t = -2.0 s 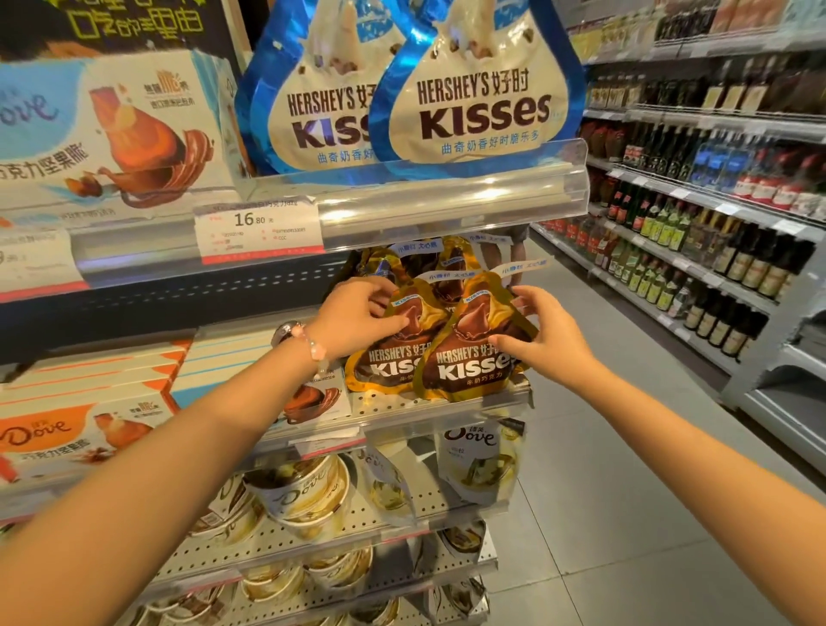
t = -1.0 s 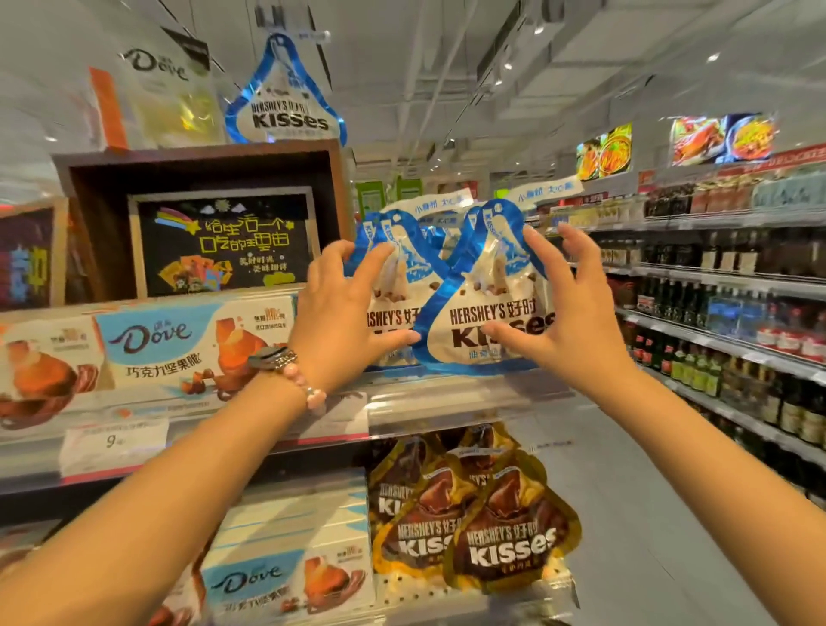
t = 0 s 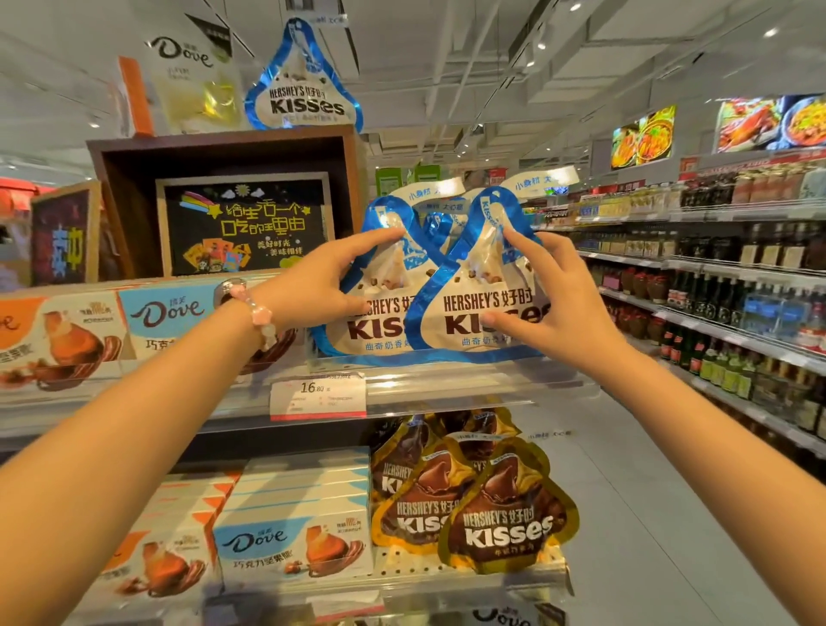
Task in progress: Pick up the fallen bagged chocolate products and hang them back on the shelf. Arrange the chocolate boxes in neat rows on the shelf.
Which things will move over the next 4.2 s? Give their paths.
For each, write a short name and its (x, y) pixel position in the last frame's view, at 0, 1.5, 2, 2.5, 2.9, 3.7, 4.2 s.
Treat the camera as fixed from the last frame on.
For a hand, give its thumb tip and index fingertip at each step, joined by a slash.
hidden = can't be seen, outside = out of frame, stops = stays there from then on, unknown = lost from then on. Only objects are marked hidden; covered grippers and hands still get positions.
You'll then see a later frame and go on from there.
left hand: (374, 302)/(406, 226) (77, 333)/(110, 287) (39, 332)/(99, 310) (23, 326)/(103, 298) (3, 322)/(101, 303) unknown
right hand: (480, 313)/(509, 226) (183, 300)/(216, 246) (153, 313)/(210, 301) (157, 309)/(205, 301) (160, 308)/(198, 306) (125, 305)/(181, 312) (133, 286)/(169, 269)

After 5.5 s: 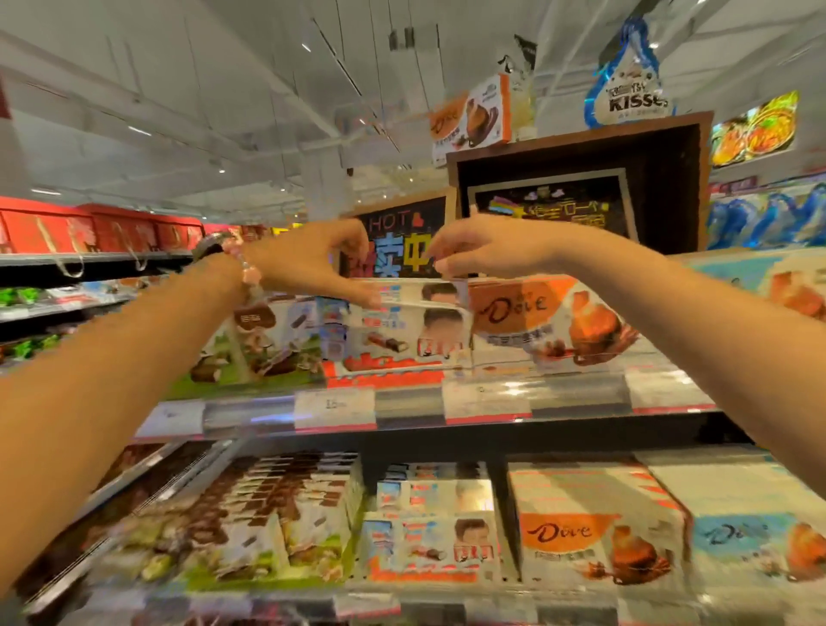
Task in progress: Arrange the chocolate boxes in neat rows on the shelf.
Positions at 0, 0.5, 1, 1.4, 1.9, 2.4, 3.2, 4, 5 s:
white Kinder chocolate box with blue promo label: (403, 333) (392, 331) (392, 330) (391, 327) (395, 318) (397, 341) stops
white Kinder chocolate box: (416, 292) (393, 287) (392, 290) (388, 287) (387, 282) (394, 297) (400, 296) (401, 302) (400, 305)
left hand: (385, 303)/(369, 266) (360, 327)/(380, 299) (368, 316)/(391, 297) (359, 308)/(381, 302) (355, 301)/(376, 290) (358, 334)/(370, 288) (347, 294)/(359, 280) (345, 297)/(358, 284) (373, 336)/(384, 309)
right hand: (433, 264)/(422, 259) (419, 284)/(399, 277) (413, 285)/(397, 274) (408, 312)/(424, 301) (401, 295)/(418, 290) (406, 326)/(412, 307) (435, 279)/(431, 276) (442, 284)/(429, 287) (423, 340)/(430, 313)

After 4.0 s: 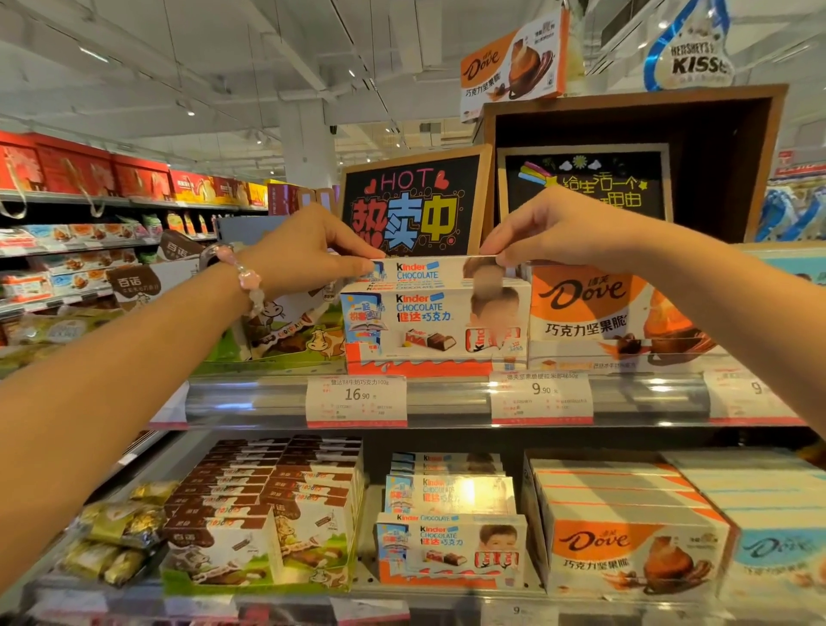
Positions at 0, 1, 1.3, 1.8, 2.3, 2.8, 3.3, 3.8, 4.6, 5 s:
Bainuo chocolate box with cartoon cow: hidden hidden hidden hidden hidden hidden (183, 255) (206, 253) (202, 250) (193, 252)
left hand: (373, 264)/(387, 250) (418, 316)/(418, 282) (409, 310)/(410, 272) (404, 309)/(412, 280) (395, 311)/(399, 280) (205, 264)/(206, 240) (180, 245)/(198, 251) (185, 244)/(201, 241) (172, 248)/(185, 244) (190, 237)/(205, 235)
right hand: (494, 257)/(477, 259) (479, 325)/(468, 290) (483, 308)/(461, 260) (509, 304)/(490, 287) (500, 294)/(487, 293) (315, 267)/(303, 242) (279, 276)/(273, 265) (279, 274)/(279, 265) (278, 274)/(271, 266) (269, 288)/(260, 266)

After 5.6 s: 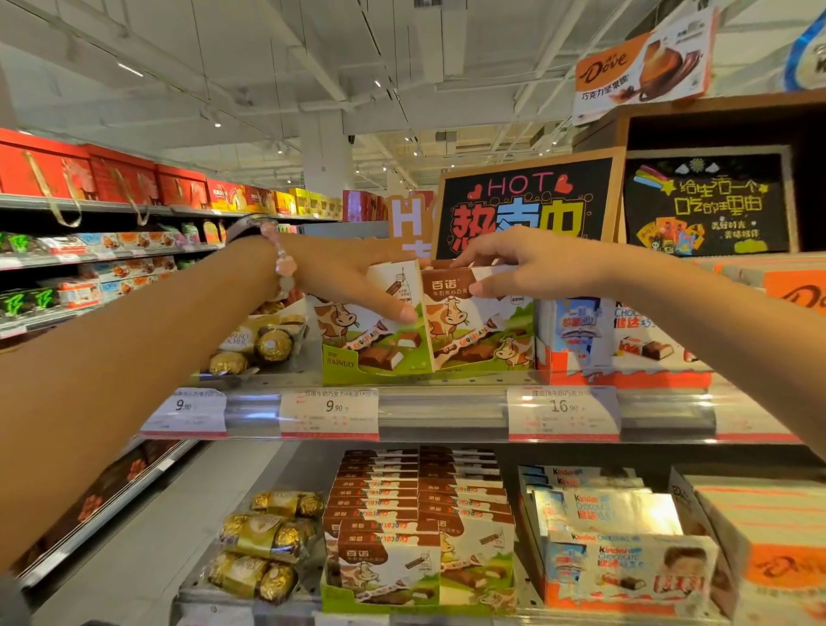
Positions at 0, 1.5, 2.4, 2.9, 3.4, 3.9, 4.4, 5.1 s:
Bainuo chocolate box with cartoon cow: hidden (480, 163) (471, 232) (472, 254) (478, 246) (476, 263) hidden hidden
left hand: (409, 331)/(436, 261) (446, 202)/(414, 162) (451, 299)/(444, 262) (447, 300)/(458, 235) (444, 295)/(453, 205) (447, 297)/(463, 263) (431, 316)/(395, 285) (428, 318)/(382, 277)
right hand: (465, 288)/(447, 275) (503, 175)/(501, 75) (496, 220)/(498, 193) (494, 239)/(470, 225) (508, 227)/(496, 214) (491, 277)/(485, 279) (456, 291)/(435, 255) (466, 283)/(444, 268)

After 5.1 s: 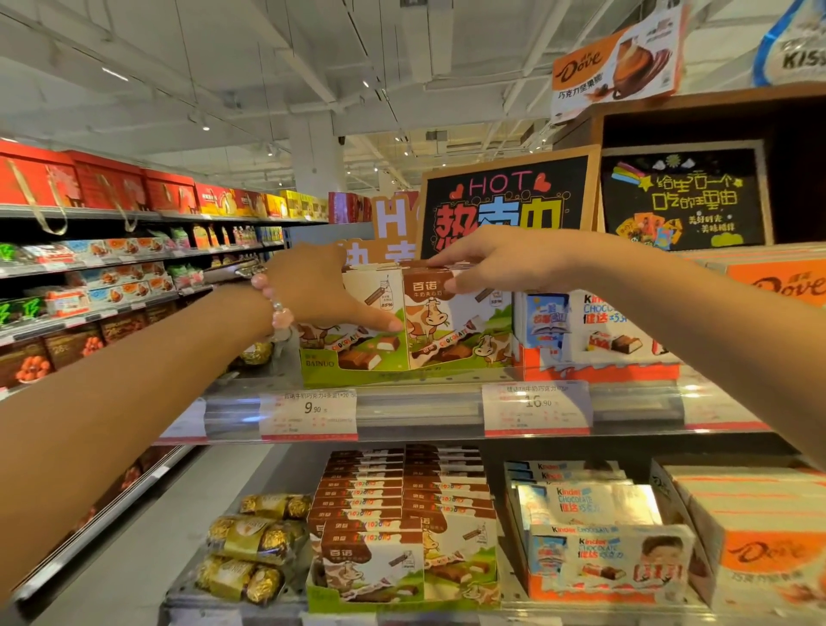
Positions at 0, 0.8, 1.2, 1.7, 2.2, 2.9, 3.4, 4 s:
left hand: (403, 318)/(358, 279) (409, 324)/(408, 251) (414, 317)/(390, 291) (382, 287)/(390, 256) (337, 272)/(350, 271) (333, 255)/(346, 272) (329, 233)/(349, 269) (331, 240)/(352, 268)
right hand: (440, 283)/(420, 269) (395, 301)/(392, 271) (402, 308)/(413, 284) (406, 313)/(408, 279) (447, 225)/(463, 215) (462, 248)/(471, 239) (387, 262)/(392, 264) (373, 264)/(391, 272)

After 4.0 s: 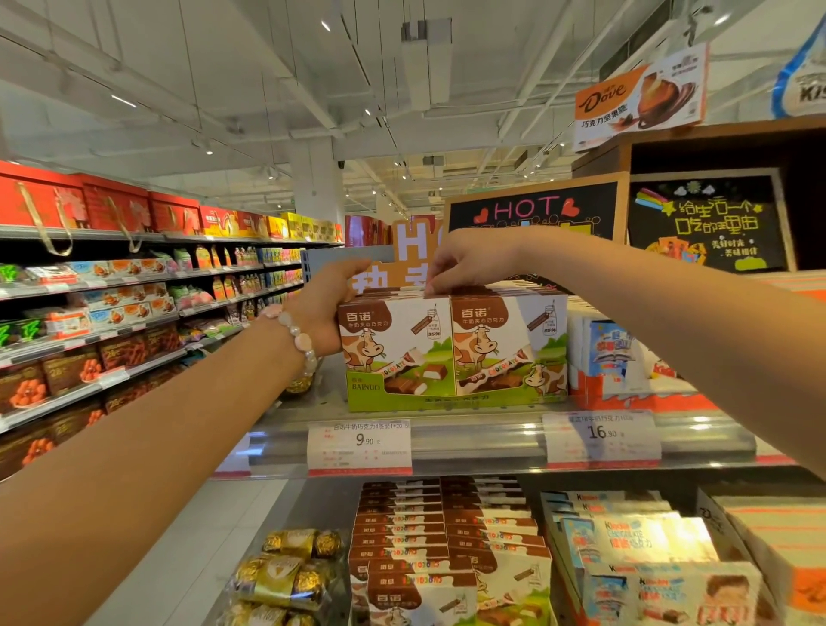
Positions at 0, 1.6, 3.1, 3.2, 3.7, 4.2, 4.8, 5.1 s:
left hand: (376, 265)/(397, 293) (377, 298)/(388, 299) (393, 229)/(376, 255) (414, 253)/(397, 275) (436, 296)/(406, 308) (419, 298)/(414, 305) (395, 295)/(402, 297) (389, 286)/(403, 281)
right hand: (418, 289)/(432, 297) (422, 285)/(416, 303) (522, 240)/(532, 225) (522, 241)/(536, 231) (509, 259)/(501, 254) (517, 253)/(527, 243) (525, 253)/(527, 244) (518, 276)/(543, 307)

